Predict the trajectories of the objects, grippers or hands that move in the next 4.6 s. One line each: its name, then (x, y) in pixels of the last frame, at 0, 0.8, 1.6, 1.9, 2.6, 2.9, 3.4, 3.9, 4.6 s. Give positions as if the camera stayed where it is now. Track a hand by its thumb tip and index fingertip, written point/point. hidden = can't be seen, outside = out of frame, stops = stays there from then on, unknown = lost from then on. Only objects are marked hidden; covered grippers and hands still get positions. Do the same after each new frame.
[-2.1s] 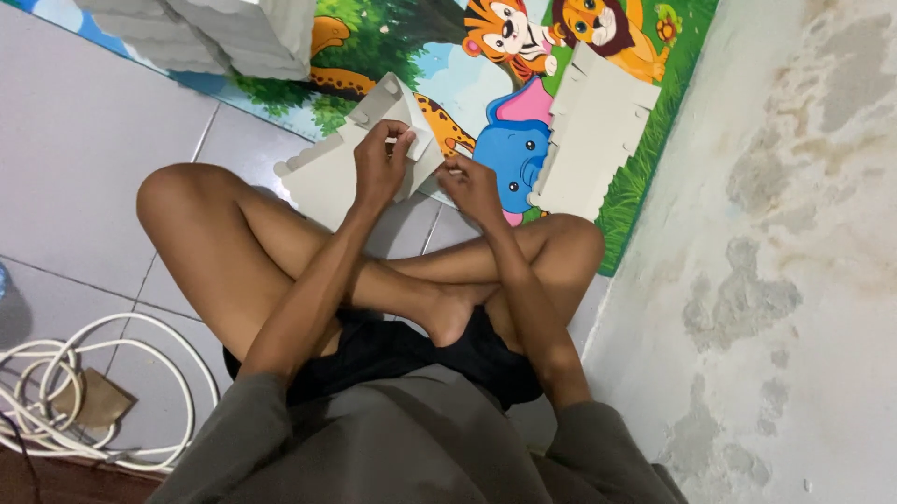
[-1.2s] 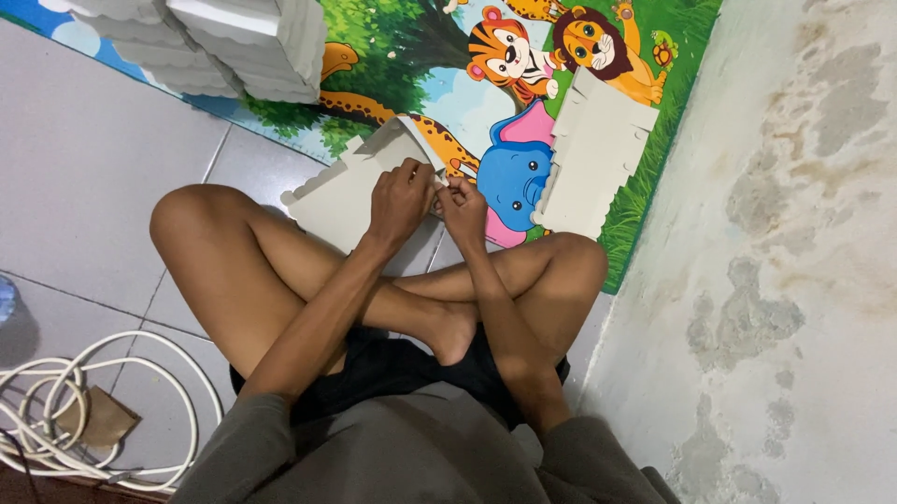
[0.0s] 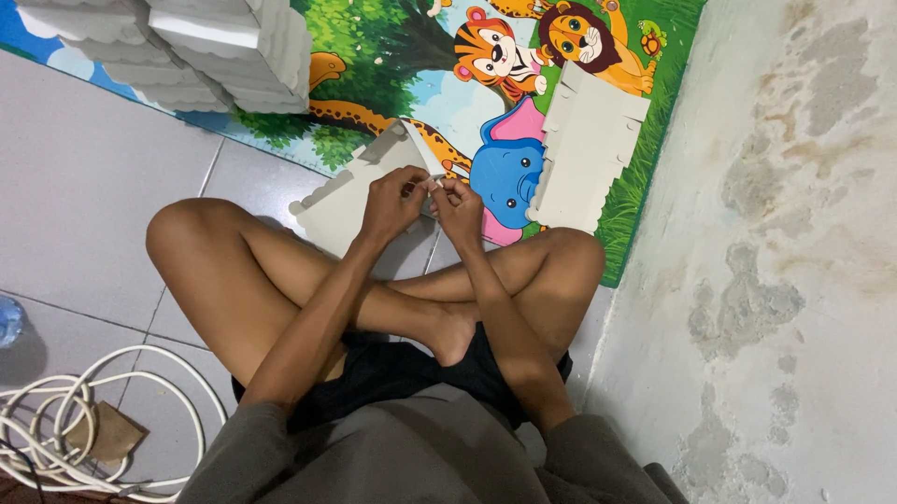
left hand: (425, 183)/(428, 177) (413, 169)/(419, 168) (419, 178)/(425, 175) (421, 180)/(425, 175) (423, 187)/(425, 180) (423, 187)/(425, 180) (418, 176)/(429, 167) (425, 206)/(441, 173) (429, 214)/(438, 178)
right hand: (432, 183)/(431, 187) (431, 182)/(433, 181) (438, 179)/(440, 179) (437, 181)/(440, 179) (432, 183)/(432, 182) (426, 185)/(430, 182) (433, 185)/(434, 185) (439, 183)/(438, 185) (431, 185)/(454, 179)

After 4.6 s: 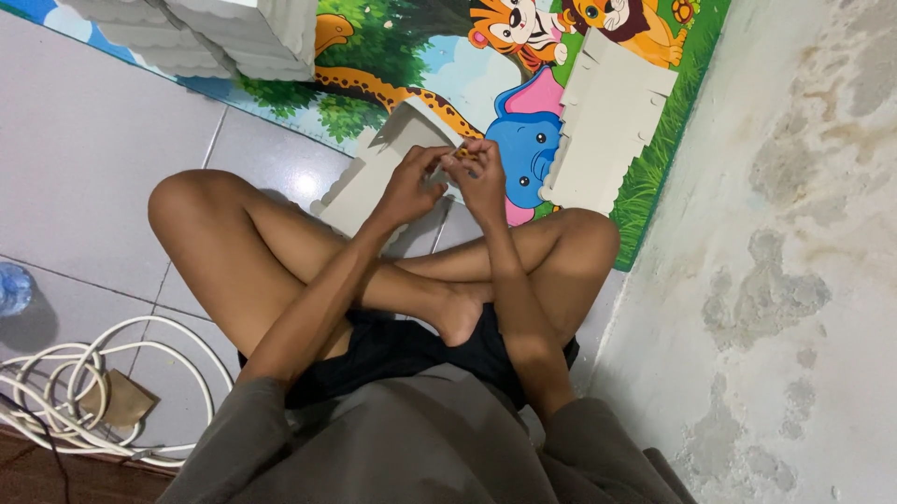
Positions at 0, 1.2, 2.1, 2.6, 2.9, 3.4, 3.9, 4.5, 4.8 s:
white cardboard food box: (390, 165) (428, 139) (436, 138) (447, 143) (435, 137) (401, 130) (407, 135) stops
left hand: (442, 187)/(452, 149) (416, 172)/(400, 134) (397, 168)/(402, 139) (400, 139)/(386, 156) (464, 176)/(449, 164) (428, 152)/(428, 153) (440, 166)/(440, 161) (443, 173)/(449, 158) (439, 161)/(442, 152)
right hand: (445, 157)/(469, 150) (461, 179)/(479, 140) (466, 179)/(466, 141) (468, 168)/(485, 151) (452, 170)/(451, 157) (437, 174)/(440, 170) (452, 163)/(449, 164) (459, 155)/(451, 164) (454, 154)/(451, 161)

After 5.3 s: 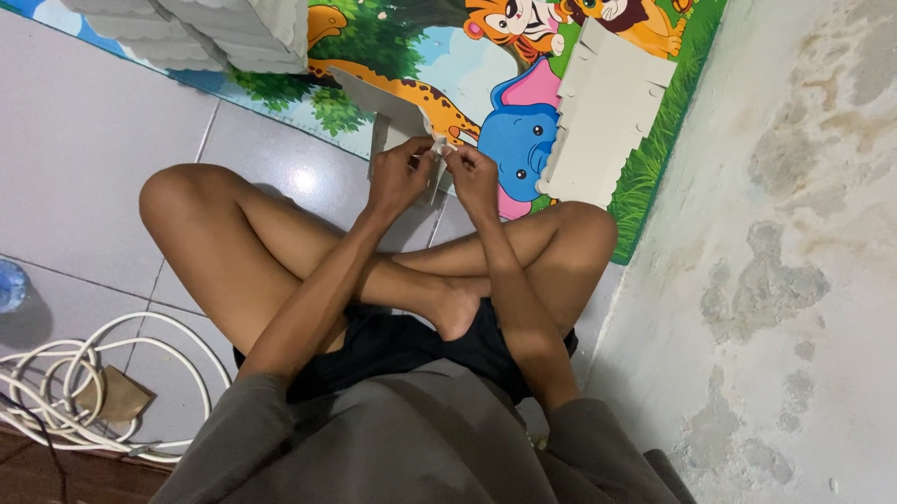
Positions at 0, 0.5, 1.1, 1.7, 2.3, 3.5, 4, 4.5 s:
left hand: (429, 152)/(433, 144) (428, 151)/(429, 150) (432, 163)/(425, 176) (432, 158)/(431, 158) (430, 161)/(432, 151) (431, 164)/(433, 157) (427, 167)/(430, 167) (426, 176)/(426, 164)
right hand: (446, 146)/(444, 161) (446, 147)/(442, 160) (449, 148)/(443, 155) (448, 151)/(443, 156) (448, 156)/(441, 158) (444, 160)/(440, 166) (435, 169)/(439, 160) (419, 169)/(436, 167)

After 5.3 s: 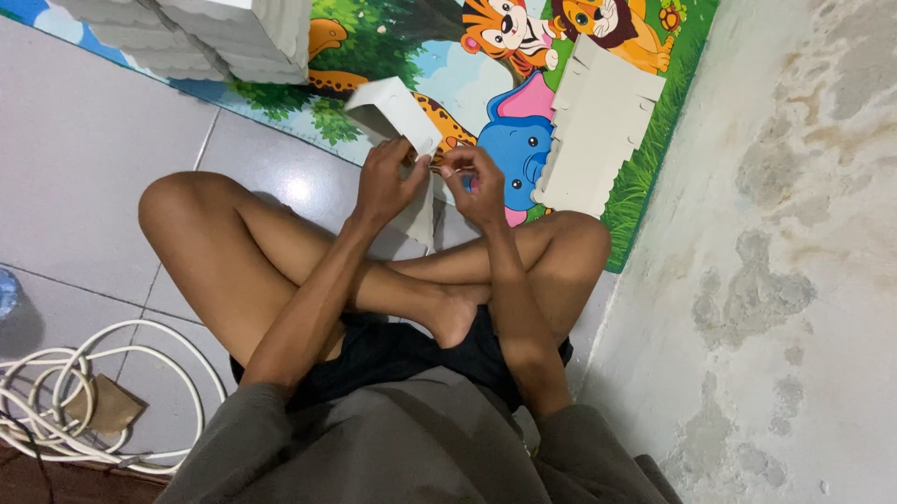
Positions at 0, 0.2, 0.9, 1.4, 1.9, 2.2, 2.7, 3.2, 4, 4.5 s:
white cardboard food box: (395, 147) (403, 123) (397, 157) (396, 159) (397, 158) (400, 158) (406, 160) (406, 162) (434, 195) (439, 163)
left hand: (429, 156)/(415, 163) (428, 168)/(424, 168) (417, 156)/(425, 148) (422, 157)/(426, 152) (424, 158)/(426, 157) (426, 158)/(429, 156) (429, 163)/(435, 159) (442, 171)/(435, 156) (444, 233)/(445, 233) (403, 172)/(407, 181)
right hand: (444, 166)/(448, 153) (433, 174)/(449, 155) (444, 156)/(439, 160) (441, 158)/(436, 161) (442, 159)/(439, 162) (447, 158)/(441, 162) (436, 161)/(437, 160) (440, 164)/(444, 164) (508, 138)/(477, 148) (474, 153)/(471, 132)

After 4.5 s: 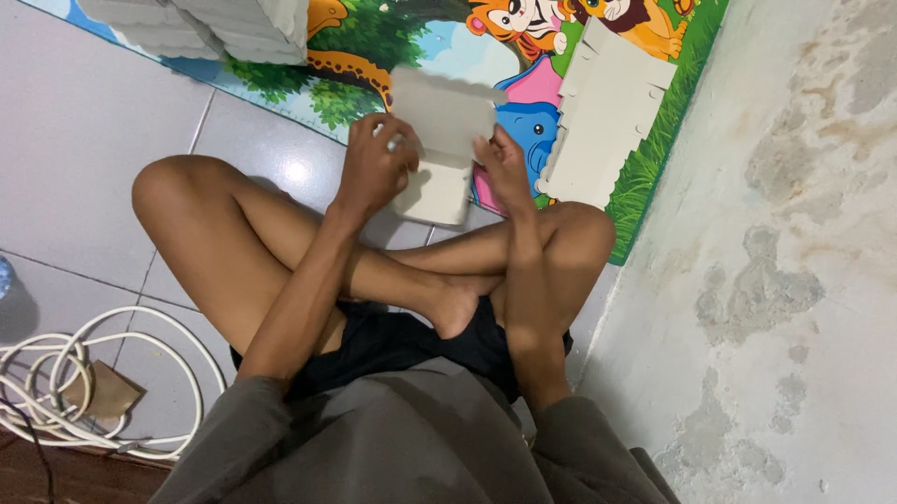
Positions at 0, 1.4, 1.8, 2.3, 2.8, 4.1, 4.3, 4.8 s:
white cardboard food box: (440, 148) (423, 162) (417, 167) (406, 116) (400, 114) (404, 131) stops
left hand: (404, 157)/(407, 167) (377, 118)/(390, 89) (376, 117)/(393, 113) (437, 142)/(436, 126) (428, 142)/(431, 135) (436, 151)/(434, 146) stops
right hand: (477, 139)/(474, 117) (478, 142)/(469, 124) (477, 140)/(465, 134) (450, 149)/(436, 133) (443, 148)/(445, 139) (447, 153)/(448, 153) stops

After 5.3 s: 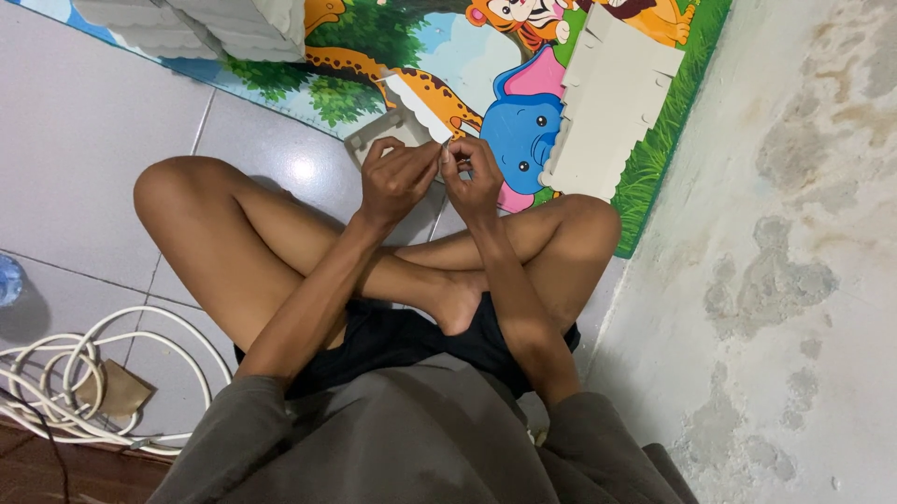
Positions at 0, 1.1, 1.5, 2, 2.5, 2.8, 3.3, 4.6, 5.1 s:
white cardboard food box: (398, 129) (404, 143) (410, 146) (419, 104) (379, 115) (395, 94) (408, 78) (423, 83) (413, 92)
left hand: (435, 151)/(441, 145) (440, 167)/(453, 139) (439, 163)/(443, 148) (448, 172)/(447, 180) (435, 153)/(433, 155) (432, 148)/(427, 149) (438, 152)/(434, 147) (440, 148)/(436, 139) (440, 150)/(435, 139)
right hand: (448, 149)/(450, 150) (455, 146)/(457, 146) (444, 149)/(463, 147) (517, 135)/(497, 108) (440, 141)/(445, 138) (448, 146)/(445, 147) (448, 142)/(446, 150) (443, 146)/(443, 156) (449, 142)/(448, 149)

